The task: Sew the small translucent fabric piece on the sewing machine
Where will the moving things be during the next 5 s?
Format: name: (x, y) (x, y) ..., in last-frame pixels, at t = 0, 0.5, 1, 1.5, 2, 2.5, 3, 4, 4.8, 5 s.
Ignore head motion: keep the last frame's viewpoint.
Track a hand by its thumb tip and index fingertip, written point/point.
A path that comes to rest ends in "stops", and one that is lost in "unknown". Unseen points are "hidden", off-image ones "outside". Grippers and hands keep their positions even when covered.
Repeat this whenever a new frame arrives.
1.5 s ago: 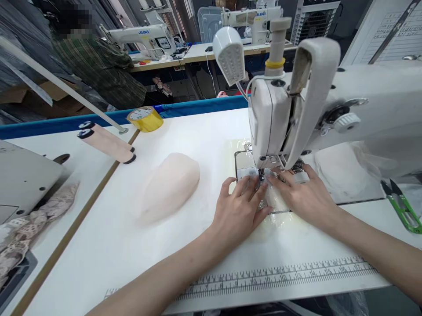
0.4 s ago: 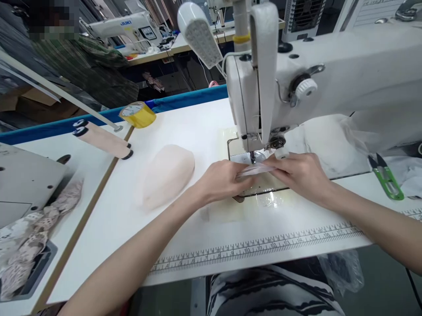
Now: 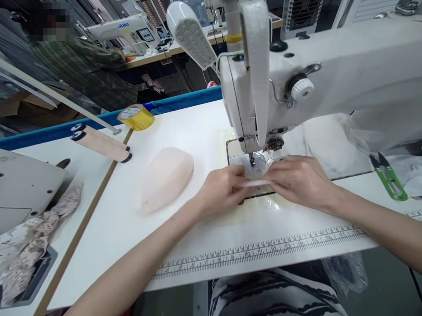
small translucent fabric piece: (256, 182) (256, 177) (252, 170) (253, 168) (253, 172) (252, 168) (251, 169) (252, 166) stops
left hand: (254, 185)/(251, 190) (253, 201)/(260, 187) (249, 183)/(257, 171) (248, 192)/(257, 179) (246, 180)/(253, 168) (254, 168)/(252, 168) (251, 167)/(252, 167) (250, 189)/(257, 176) (247, 180)/(255, 170) (247, 179)/(255, 170)
right hand: (269, 178)/(263, 181) (267, 184)/(264, 190) (267, 169)/(259, 172) (267, 177)/(259, 182) (264, 170)/(258, 172) (264, 160)/(260, 164) (263, 161)/(261, 164) (267, 177)/(261, 180) (267, 171)/(258, 175) (268, 171)/(260, 176)

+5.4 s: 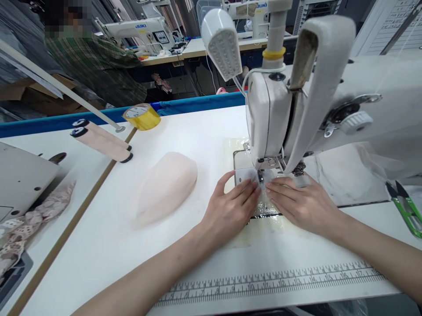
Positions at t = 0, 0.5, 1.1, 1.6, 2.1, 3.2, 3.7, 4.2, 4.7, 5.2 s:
small translucent fabric piece: (262, 181) (262, 181) (261, 179) (261, 175) (260, 180) (261, 180) (262, 180) (264, 194) (264, 191) (264, 189)
left hand: (255, 199)/(264, 191) (255, 196)/(265, 188) (254, 192)/(263, 183) (258, 195)/(261, 179) (250, 195)/(264, 188) (272, 217)/(269, 189) (272, 217)/(269, 188) (257, 208)/(263, 206) (257, 211)/(267, 197) (257, 211)/(265, 197)
right hand: (276, 196)/(266, 192) (273, 196)/(265, 190) (272, 193)/(266, 181) (273, 191)/(266, 181) (282, 197)/(265, 196) (283, 188)/(269, 183) (283, 190)/(266, 183) (272, 227)/(268, 204) (278, 209)/(274, 214) (276, 209)/(273, 214)

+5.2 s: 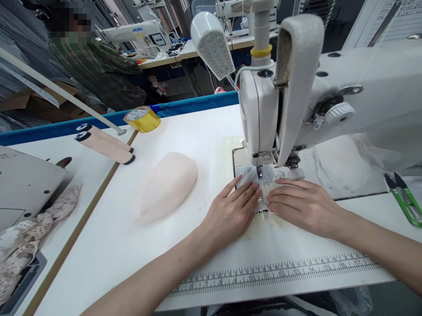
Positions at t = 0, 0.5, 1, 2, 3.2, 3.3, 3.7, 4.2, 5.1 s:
small translucent fabric piece: (262, 185) (261, 181) (261, 182) (261, 185) (261, 180) stops
left hand: (256, 206)/(263, 193) (255, 197)/(263, 185) (253, 204)/(261, 192) (263, 192)/(262, 189) (257, 208)/(263, 196) (256, 207)/(262, 193) (256, 195)/(260, 183) (261, 206)/(262, 187) (258, 189)/(257, 170)
right hand: (274, 204)/(271, 209) (275, 197)/(268, 198) (277, 200)/(269, 200) (271, 189)/(267, 188) (280, 196)/(271, 204) (279, 194)/(271, 202) (275, 187)/(268, 191) (270, 195)/(266, 190) (271, 187)/(266, 179)

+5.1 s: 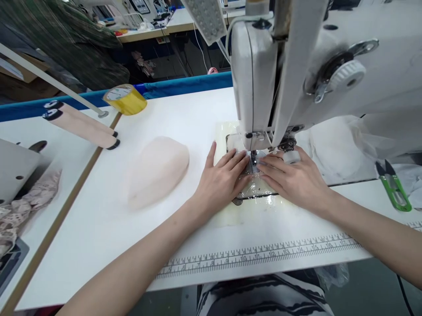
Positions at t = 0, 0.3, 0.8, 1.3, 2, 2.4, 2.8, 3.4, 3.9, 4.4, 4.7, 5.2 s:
small translucent fabric piece: (253, 163) (254, 165) (251, 182) (249, 190) (250, 191) (249, 192) (246, 191) (245, 197) (250, 197) (254, 176) stops
left hand: (251, 175)/(251, 156) (251, 183)/(250, 167) (238, 185)/(240, 187) (237, 191)/(248, 178) (251, 192)/(254, 188) (243, 189)/(254, 187) (242, 188)/(250, 190) (246, 192)/(248, 196) (253, 203)/(241, 214) (249, 193)/(259, 182) (262, 207)/(259, 182) (257, 197)/(259, 180)
right hand: (264, 173)/(260, 165) (270, 169)/(266, 167) (262, 181)/(258, 172) (255, 201)/(256, 204) (260, 187)/(259, 182) (266, 187)/(259, 189) (266, 189)/(256, 191) (262, 194)/(256, 195) (260, 194)/(261, 200) (258, 174)/(260, 179) (267, 171)/(259, 170) (273, 179)/(256, 176)

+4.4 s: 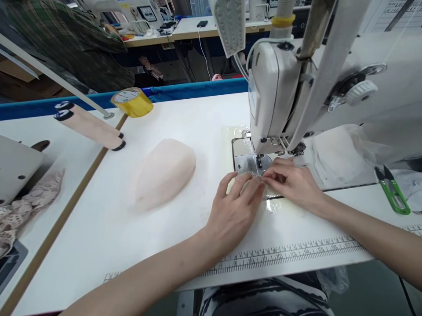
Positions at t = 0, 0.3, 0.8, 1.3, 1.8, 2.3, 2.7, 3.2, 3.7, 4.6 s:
small translucent fabric piece: (261, 179) (263, 177) (263, 177) (262, 172) (262, 168) (262, 167) (262, 168) (262, 177) (263, 170) (260, 170)
left hand: (258, 195)/(267, 185) (270, 209)/(267, 184) (265, 200)/(266, 183) (264, 194)/(266, 175) (268, 192)/(266, 171) (267, 192)/(266, 170) (266, 189)/(265, 172) (243, 187)/(253, 192) (266, 170)/(257, 183) (256, 192)/(266, 180)
right hand: (265, 177)/(267, 183) (274, 174)/(266, 174) (280, 182)/(264, 179) (279, 178)/(268, 175) (281, 175)/(269, 170) (281, 175)/(268, 168) (280, 173)/(269, 167) (273, 181)/(266, 180) (273, 168)/(270, 170) (276, 178)/(268, 182)

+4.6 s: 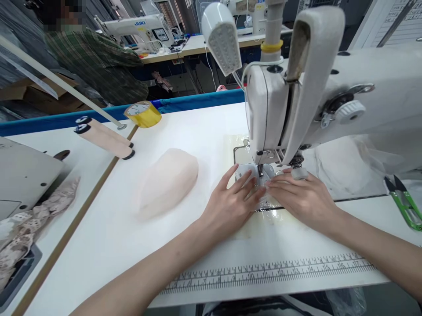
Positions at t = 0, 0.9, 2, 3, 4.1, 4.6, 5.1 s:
left hand: (257, 202)/(268, 189) (251, 196)/(265, 185) (258, 193)/(262, 176) (250, 190)/(263, 185) (251, 194)/(265, 184) (252, 194)/(264, 185) (253, 198)/(263, 185)
right hand: (277, 188)/(270, 191) (269, 192)/(264, 181) (268, 187)/(265, 172) (272, 188)/(269, 178) (277, 190)/(266, 184) (277, 186)/(270, 192) (278, 188)/(270, 194)

